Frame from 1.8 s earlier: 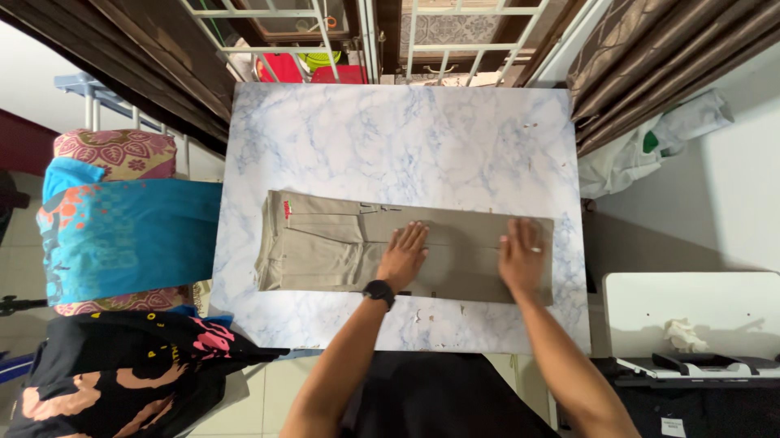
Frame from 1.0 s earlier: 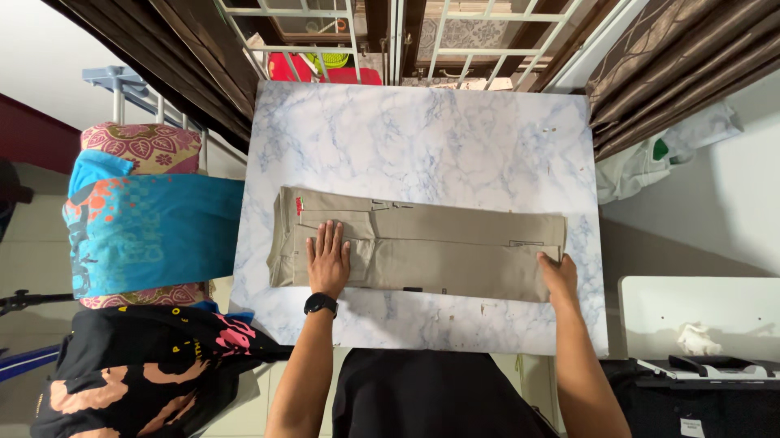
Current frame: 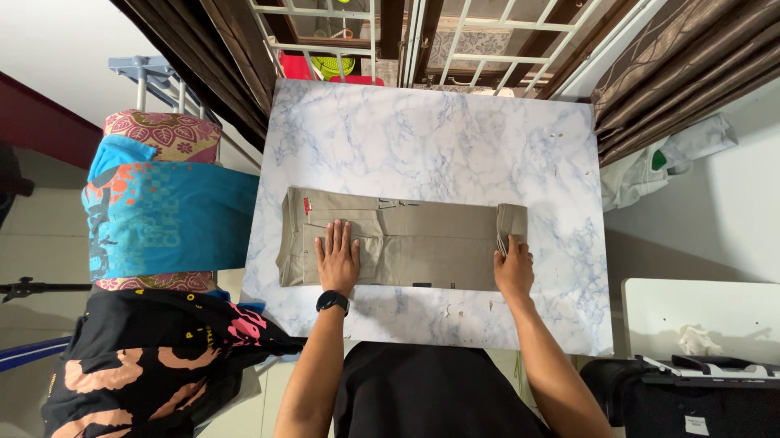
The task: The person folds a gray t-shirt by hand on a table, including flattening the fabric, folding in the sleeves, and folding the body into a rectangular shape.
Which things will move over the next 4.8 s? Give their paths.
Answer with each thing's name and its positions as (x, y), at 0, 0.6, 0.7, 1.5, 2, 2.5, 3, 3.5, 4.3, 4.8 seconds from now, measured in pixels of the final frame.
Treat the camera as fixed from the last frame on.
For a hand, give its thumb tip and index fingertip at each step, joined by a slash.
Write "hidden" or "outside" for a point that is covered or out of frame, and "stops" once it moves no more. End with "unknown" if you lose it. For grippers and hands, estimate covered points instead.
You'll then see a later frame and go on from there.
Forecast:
left hand: (356, 242)/(346, 222) (356, 241)/(347, 222) (356, 241)/(346, 221) (397, 233)/(393, 212) (519, 273)/(528, 254) (522, 219)/(524, 197) (479, 193)/(469, 174) (492, 272)/(484, 245) (486, 277)/(479, 248) (487, 279)/(479, 250)
right hand: (497, 254)/(511, 237) (479, 264)/(498, 244) (475, 270)/(495, 249) (480, 285)/(495, 263) (490, 298)/(499, 279) (493, 296)/(504, 272) (493, 296)/(503, 274) (486, 250)/(490, 226) (490, 267)/(496, 245) (485, 208)/(489, 188)

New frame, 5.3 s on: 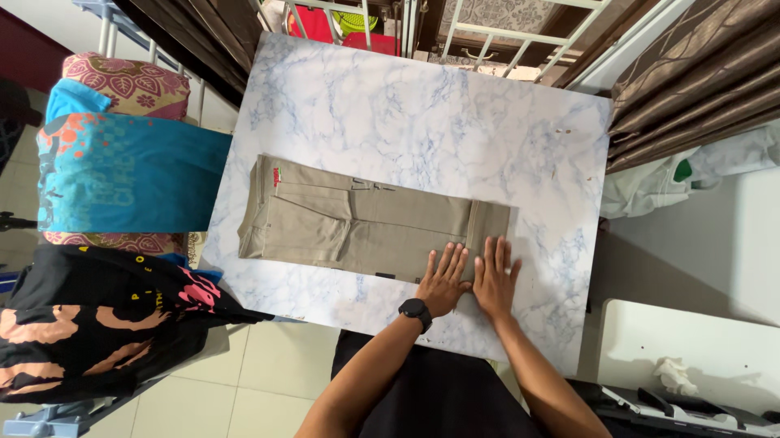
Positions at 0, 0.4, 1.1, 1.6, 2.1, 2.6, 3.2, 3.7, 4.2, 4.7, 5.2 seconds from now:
gray printed t-shirt: (374, 229) (372, 227) (376, 233) (378, 234) (379, 236) (382, 234) (405, 244) (442, 252) (418, 256) (403, 252) (400, 251)
left hand: (470, 284)/(463, 252) (471, 286)/(465, 253) (473, 287)/(466, 253) (474, 286)/(467, 253) (476, 288)/(468, 254) (477, 288)/(470, 254) (490, 305)/(486, 266) (447, 277)/(452, 262) (427, 244)/(429, 234) (370, 217)/(377, 206) (352, 206)/(356, 201)
right hand: (477, 262)/(490, 239) (483, 218)/(493, 196) (475, 267)/(485, 243) (481, 223)/(494, 202) (485, 277)/(492, 254) (492, 228)/(513, 212) (519, 272)/(522, 272) (544, 261)/(555, 256) (417, 314)/(423, 278) (369, 301)/(363, 289) (348, 297)/(341, 288)

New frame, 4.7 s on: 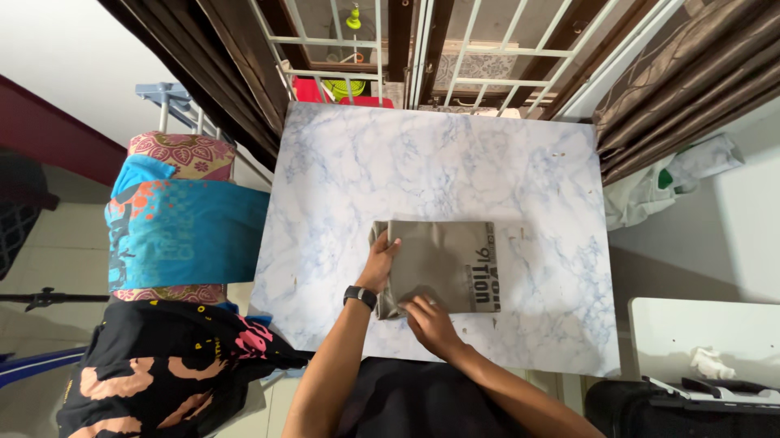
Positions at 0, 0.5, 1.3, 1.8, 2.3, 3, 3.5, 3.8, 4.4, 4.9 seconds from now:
left hand: (400, 241)/(403, 231) (380, 234)/(382, 231) (392, 266)/(385, 243) (403, 278)/(394, 255) (397, 276)/(390, 253) (404, 256)/(399, 235) (404, 256)/(399, 235) (403, 256)/(398, 234) (451, 267)/(454, 243) (388, 240)/(384, 216)
right hand: (411, 315)/(404, 305) (391, 315)/(383, 307) (428, 289)/(427, 276) (457, 277)/(469, 255) (425, 279)/(429, 254) (412, 268)/(412, 244) (469, 225)/(483, 206) (411, 261)/(410, 239) (472, 252)/(479, 237) (473, 252)/(478, 237)

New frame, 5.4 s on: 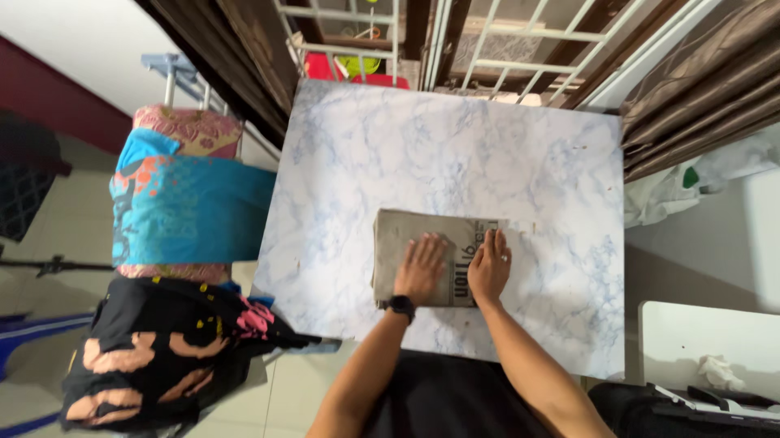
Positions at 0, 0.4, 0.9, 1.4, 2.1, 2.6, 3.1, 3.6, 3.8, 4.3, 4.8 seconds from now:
left hand: (446, 268)/(446, 242) (392, 256)/(381, 234) (402, 263)/(393, 238) (434, 257)/(434, 232) (429, 246)/(430, 221) (396, 225)/(390, 203) (432, 260)/(429, 235) (394, 243)/(376, 222) (431, 262)/(428, 235) (386, 254)/(367, 231) (427, 256)/(420, 230)
right hand: (483, 247)/(490, 232) (458, 258)/(467, 238) (463, 264)/(469, 243) (440, 257)/(443, 235) (435, 245)/(437, 221) (468, 232)/(480, 211) (442, 263)/(446, 241) (473, 253)/(487, 235) (436, 265)/(440, 242) (485, 254)/(495, 236) (438, 256)/(441, 236)

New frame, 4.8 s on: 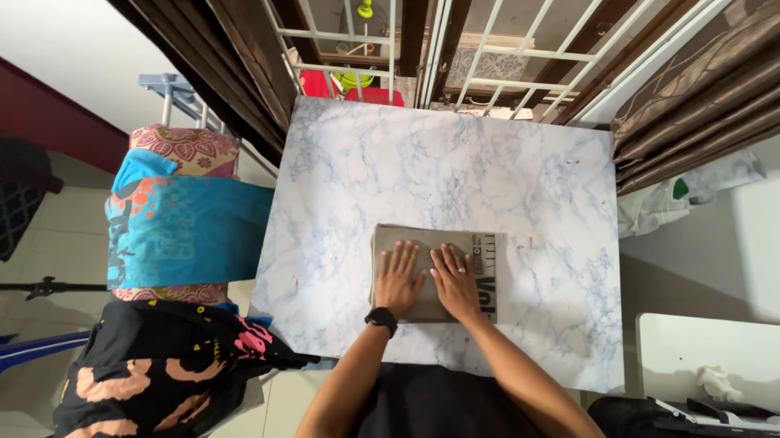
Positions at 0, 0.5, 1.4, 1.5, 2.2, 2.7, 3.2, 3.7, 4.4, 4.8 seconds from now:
gray printed t-shirt: (434, 274) (430, 275) (434, 279) (434, 282) (428, 326) (437, 260) (430, 238) (428, 240) (424, 250) (414, 279)
left hand: (423, 271)/(415, 245) (393, 246)/(379, 223) (397, 237)/(389, 217) (396, 239)/(388, 220) (391, 284)/(386, 267) (394, 242)/(395, 232) (384, 296)/(386, 284) (371, 276)/(365, 280) (355, 276)/(357, 280) (362, 279)/(334, 264)
right hand: (433, 271)/(436, 250) (456, 253)/(471, 235) (473, 247)/(481, 227) (474, 250)/(482, 230) (473, 290)/(482, 278) (495, 245)/(496, 237) (495, 297)/(490, 296) (480, 271)/(490, 270) (477, 289)/(484, 293) (432, 343)/(440, 342)

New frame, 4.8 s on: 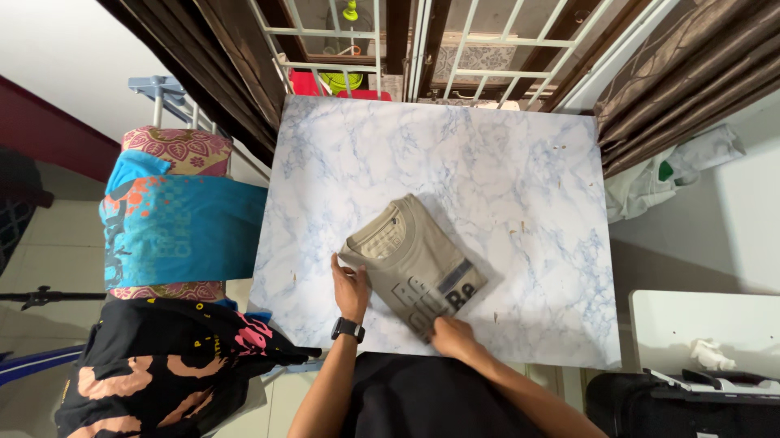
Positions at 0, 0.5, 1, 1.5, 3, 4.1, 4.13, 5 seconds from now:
gray printed t-shirt: (413, 268) (408, 273) (409, 274) (408, 278) (403, 276) stops
left hand: (363, 269)/(335, 254) (355, 261)/(337, 251) (352, 234)/(349, 237) (353, 233)/(349, 239) (394, 276)/(381, 253) stops
right hand: (433, 330)/(441, 330) (445, 288)/(447, 282) (439, 300)/(441, 287) (435, 306)/(437, 292) (405, 275)/(404, 250) (407, 257)/(416, 230) (408, 258)/(417, 231) (405, 261)/(416, 236)

